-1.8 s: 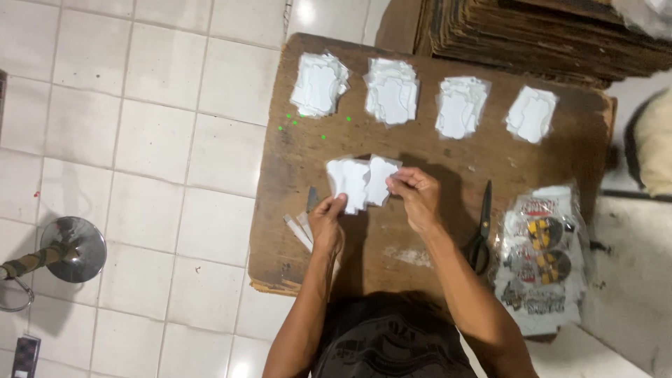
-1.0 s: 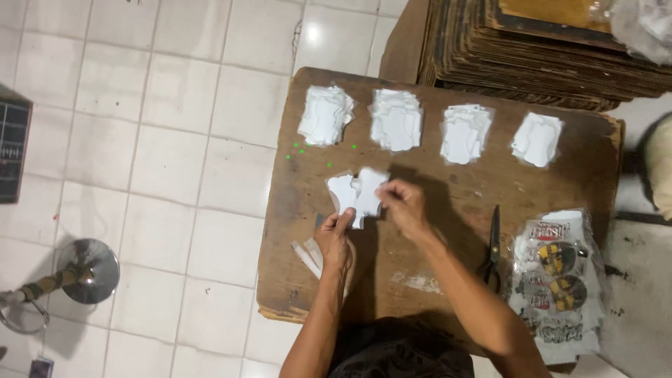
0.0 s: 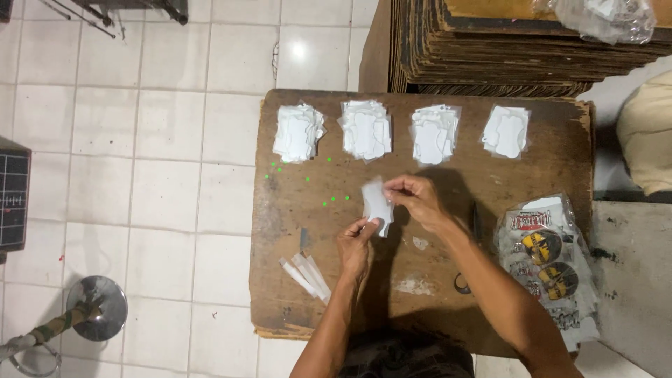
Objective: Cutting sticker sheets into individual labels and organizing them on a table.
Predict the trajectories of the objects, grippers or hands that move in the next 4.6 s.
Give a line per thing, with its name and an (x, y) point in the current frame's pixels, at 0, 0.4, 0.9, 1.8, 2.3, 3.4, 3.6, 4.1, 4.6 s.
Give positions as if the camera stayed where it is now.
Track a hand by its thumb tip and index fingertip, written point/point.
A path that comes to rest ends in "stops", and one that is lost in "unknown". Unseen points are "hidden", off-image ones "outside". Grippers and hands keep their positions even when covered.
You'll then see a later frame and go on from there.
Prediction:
sheet of two round yellow-black stickers: (550, 264) (550, 264) (550, 264) (550, 264) (550, 264) (604, 376) (516, 333) (408, 277) (405, 231)
white cut label: (376, 201) (407, 171) (433, 142) stops
white cut label: (378, 212) (374, 195) (383, 202) (505, 139) stops
left hand: (379, 219)/(375, 216) (372, 215)/(370, 212) (380, 215)/(379, 211) (364, 246)/(363, 239) (386, 287)/(386, 278) (416, 316)/(415, 296) (445, 330)/(430, 279) (392, 272)/(361, 241) (396, 244)/(382, 228)
right hand: (385, 195)/(385, 184) (417, 171)/(420, 149) (390, 201)/(395, 197) (591, 314)/(604, 311) (537, 296)/(570, 294) outside (468, 336)/(474, 329) (430, 292)/(436, 275) (427, 240)/(440, 228)

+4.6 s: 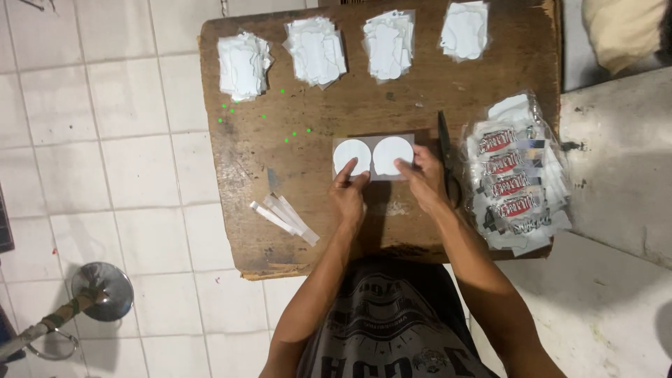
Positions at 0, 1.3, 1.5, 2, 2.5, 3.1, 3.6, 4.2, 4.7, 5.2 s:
black scissors: (447, 160) (383, 208) (379, 198) (379, 197) (379, 189) (375, 174) (440, 147) stops
sheet of two round yellow-black stickers: (374, 156) (366, 148) (367, 147) (366, 145) (366, 146) (364, 151) hidden hidden hidden hidden
round white-backed sticker: hidden hidden hidden hidden hidden hidden (328, 166) (238, 64) stops
round white-backed sticker: hidden hidden hidden hidden hidden hidden (372, 137) (372, 137) (366, 148) (373, 154)
left hand: (367, 173)/(352, 159) (365, 164)/(349, 155) (366, 163)/(350, 155) (366, 163)/(350, 154) (367, 164)/(350, 155) (367, 176)/(351, 165) (349, 181)/(328, 169) (294, 171)/(272, 161) (299, 187)/(283, 177) (301, 196)/(290, 189)
right hand: (396, 162)/(409, 148) (391, 225)/(386, 216) (385, 213)/(380, 206) (383, 219)/(383, 208) (383, 213)/(383, 202) (380, 196)/(379, 187) (426, 180)/(443, 160) (264, 79)/(269, 72) (374, 144)/(378, 125) (376, 156)/(374, 135)

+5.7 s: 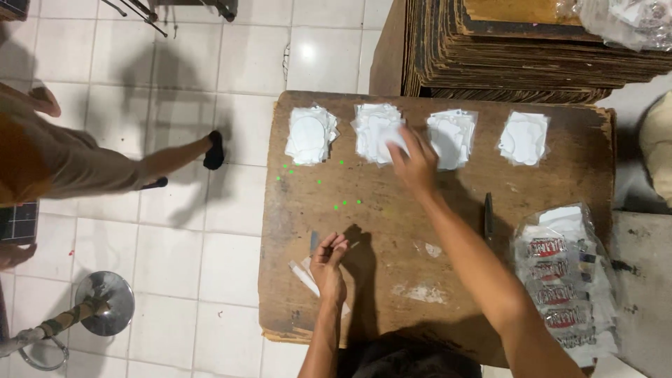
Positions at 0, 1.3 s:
round white-backed sticker: (392, 140) (400, 153)
left hand: (342, 245)/(334, 236) (387, 306)/(382, 288)
right hand: (391, 145)/(400, 131) (542, 312)/(572, 309)

